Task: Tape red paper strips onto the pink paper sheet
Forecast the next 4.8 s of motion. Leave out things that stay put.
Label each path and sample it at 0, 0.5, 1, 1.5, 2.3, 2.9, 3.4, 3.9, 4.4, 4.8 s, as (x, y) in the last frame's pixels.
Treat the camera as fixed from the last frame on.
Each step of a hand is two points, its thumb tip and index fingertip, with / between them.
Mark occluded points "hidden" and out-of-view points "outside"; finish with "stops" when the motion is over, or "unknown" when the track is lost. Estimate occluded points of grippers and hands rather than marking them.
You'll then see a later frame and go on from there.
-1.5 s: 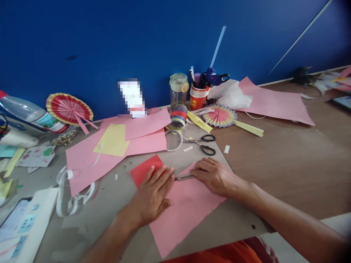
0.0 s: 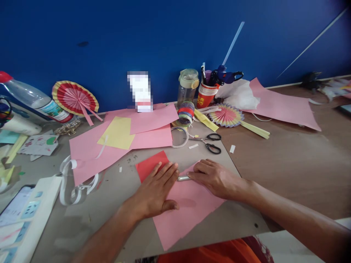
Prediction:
silver craft knife: (194, 177) (192, 178) (190, 179) (185, 183) (179, 188) (178, 188) (175, 188) (171, 191) (169, 194) (169, 195)
right hand: (198, 177)/(187, 176) (196, 178)/(185, 176) (194, 179)/(186, 179) (189, 183)/(180, 182) (182, 189)/(174, 187) (181, 190)/(174, 187) (180, 190)/(172, 188) (177, 194)/(168, 191) (172, 197)/(167, 196) (172, 198)/(162, 194)

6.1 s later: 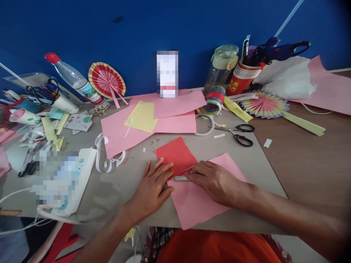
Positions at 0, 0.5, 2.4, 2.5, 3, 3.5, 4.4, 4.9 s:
pink paper sheet with a rough edge: (206, 191) (208, 200) hidden (209, 198) (200, 186) stops
silver craft knife: (190, 178) (187, 186) hidden (208, 150) stops
thin red paper sliver: hidden (180, 178) hidden (190, 170) (190, 165) stops
left hand: (171, 186)/(174, 174) (172, 189)/(173, 172) (167, 188)/(174, 184) (164, 188)/(172, 182) (167, 180)/(173, 172) (199, 200)/(207, 183) (199, 171)/(207, 166) (165, 144)/(165, 134)
right hand: (199, 179)/(186, 177) (197, 187)/(184, 186) unknown

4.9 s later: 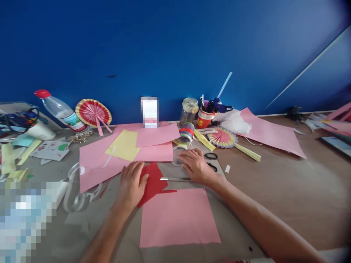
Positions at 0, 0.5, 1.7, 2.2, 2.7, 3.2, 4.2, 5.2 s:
red paper square: (150, 183) (150, 191) (160, 191) (167, 172) (164, 173) (165, 169) (154, 175) (154, 175)
long pink paper sheet: (157, 135) (157, 135) (157, 135) (157, 135) (157, 135) (157, 135) (149, 131) (142, 141)
left hand: (146, 174)/(147, 164) (142, 176)/(144, 175) (146, 174)/(146, 172) (137, 168)/(140, 168) (140, 171)/(143, 172) (140, 174)/(140, 173) (169, 134)/(173, 127) (174, 132)/(175, 132)
right hand: (184, 165)/(177, 160) (174, 180)/(170, 181) (168, 188)/(163, 168) (179, 165)/(173, 155) (176, 166)/(170, 154) (175, 166)/(170, 154) (187, 156)/(182, 149) (189, 153)/(186, 146)

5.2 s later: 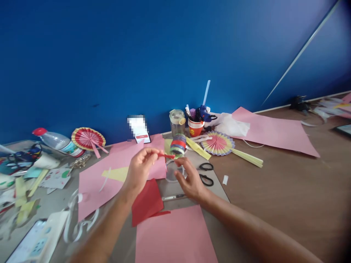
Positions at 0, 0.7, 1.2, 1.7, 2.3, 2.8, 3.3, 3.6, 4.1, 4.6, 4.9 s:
red paper strip: (166, 156) (152, 206) (162, 196) (167, 195) (166, 197) (162, 200) (166, 201) stops
left hand: (157, 153)/(160, 152) (145, 204)/(145, 199) (149, 196)/(157, 191) (150, 197)/(153, 196) (154, 198)/(154, 202) (148, 194)/(150, 198) (150, 197)/(152, 198) (153, 198)/(155, 200) (156, 200)/(158, 200) (155, 202)/(154, 200) (155, 204)/(153, 204)
right hand: (176, 171)/(174, 163) (160, 208)/(160, 206) (173, 193)/(176, 202) (179, 189)/(183, 198) (178, 192)/(181, 201) (184, 185)/(185, 191) (196, 167)/(193, 167) (178, 190)/(174, 186) (175, 199)/(173, 201) (173, 201)/(172, 200) (172, 201)/(174, 199)

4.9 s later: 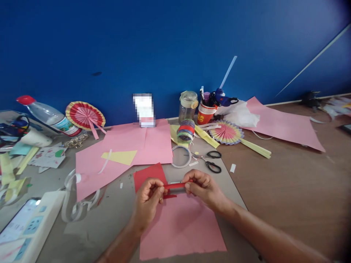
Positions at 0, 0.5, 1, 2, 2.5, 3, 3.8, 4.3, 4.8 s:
red paper strip: (175, 186) (175, 187) (175, 187) (177, 198) (178, 199) (177, 197) (179, 199) (179, 199) (178, 193)
left hand: (164, 187)/(161, 187) (163, 188)/(160, 189) (163, 189)/(163, 195) (173, 196)/(177, 193) (177, 199)/(177, 203) (177, 196)/(171, 204) (179, 198)/(172, 209) (179, 201)/(175, 204) (173, 194)/(170, 191)
right hand: (183, 184)/(184, 183) (186, 188)/(188, 187) (186, 183)/(189, 185) (187, 199)/(178, 192) (185, 195)/(176, 188) (183, 183)/(182, 188) (182, 190)/(189, 202) (182, 189)/(189, 199) (185, 183)/(192, 193)

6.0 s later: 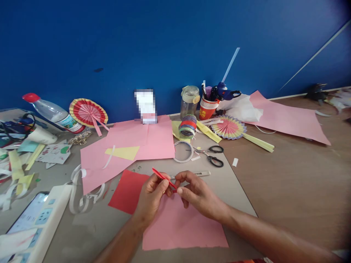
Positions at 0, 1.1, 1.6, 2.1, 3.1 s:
red paper strip: (165, 180) (165, 179) (168, 181) (167, 183) (158, 177)
black-handled scissors: (210, 154) (209, 155) (211, 155) (202, 163) (173, 188)
left hand: (167, 178)/(169, 180) (167, 178)/(169, 184) (171, 180)/(173, 187) (172, 181)/(173, 189) (162, 175)/(164, 180)
right hand: (176, 188)/(176, 183) (216, 158)/(211, 152) (220, 160)/(213, 153) unknown

